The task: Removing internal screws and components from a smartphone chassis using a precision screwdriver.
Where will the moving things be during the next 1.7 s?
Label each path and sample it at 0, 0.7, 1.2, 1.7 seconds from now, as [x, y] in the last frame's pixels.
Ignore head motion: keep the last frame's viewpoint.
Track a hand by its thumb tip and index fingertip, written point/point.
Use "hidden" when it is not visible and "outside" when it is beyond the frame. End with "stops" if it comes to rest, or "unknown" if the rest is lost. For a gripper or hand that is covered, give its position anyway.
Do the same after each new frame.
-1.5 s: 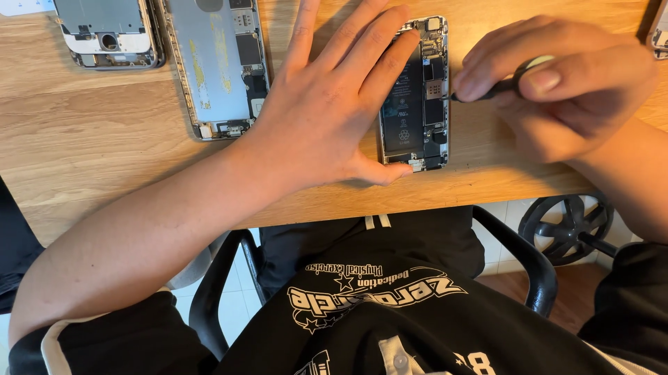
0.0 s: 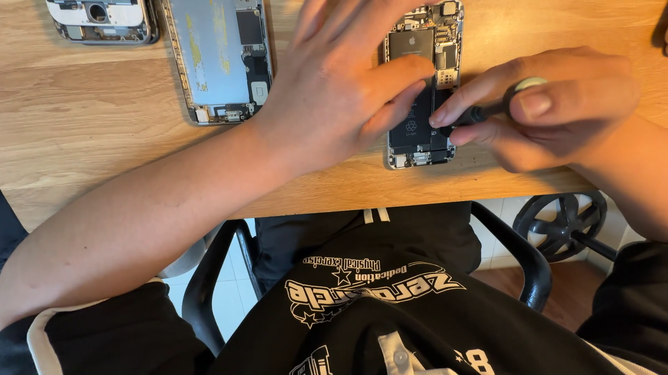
black precision screwdriver: [491, 109] [495, 136] [499, 144] [503, 137]
left hand: [425, 83]/[426, 73] [418, 104]/[413, 105] [418, 101]/[416, 103] [426, 97]/[412, 106]
right hand: [457, 142]/[509, 101] [522, 159]/[463, 121] [535, 176]/[484, 132] [529, 173]/[491, 136]

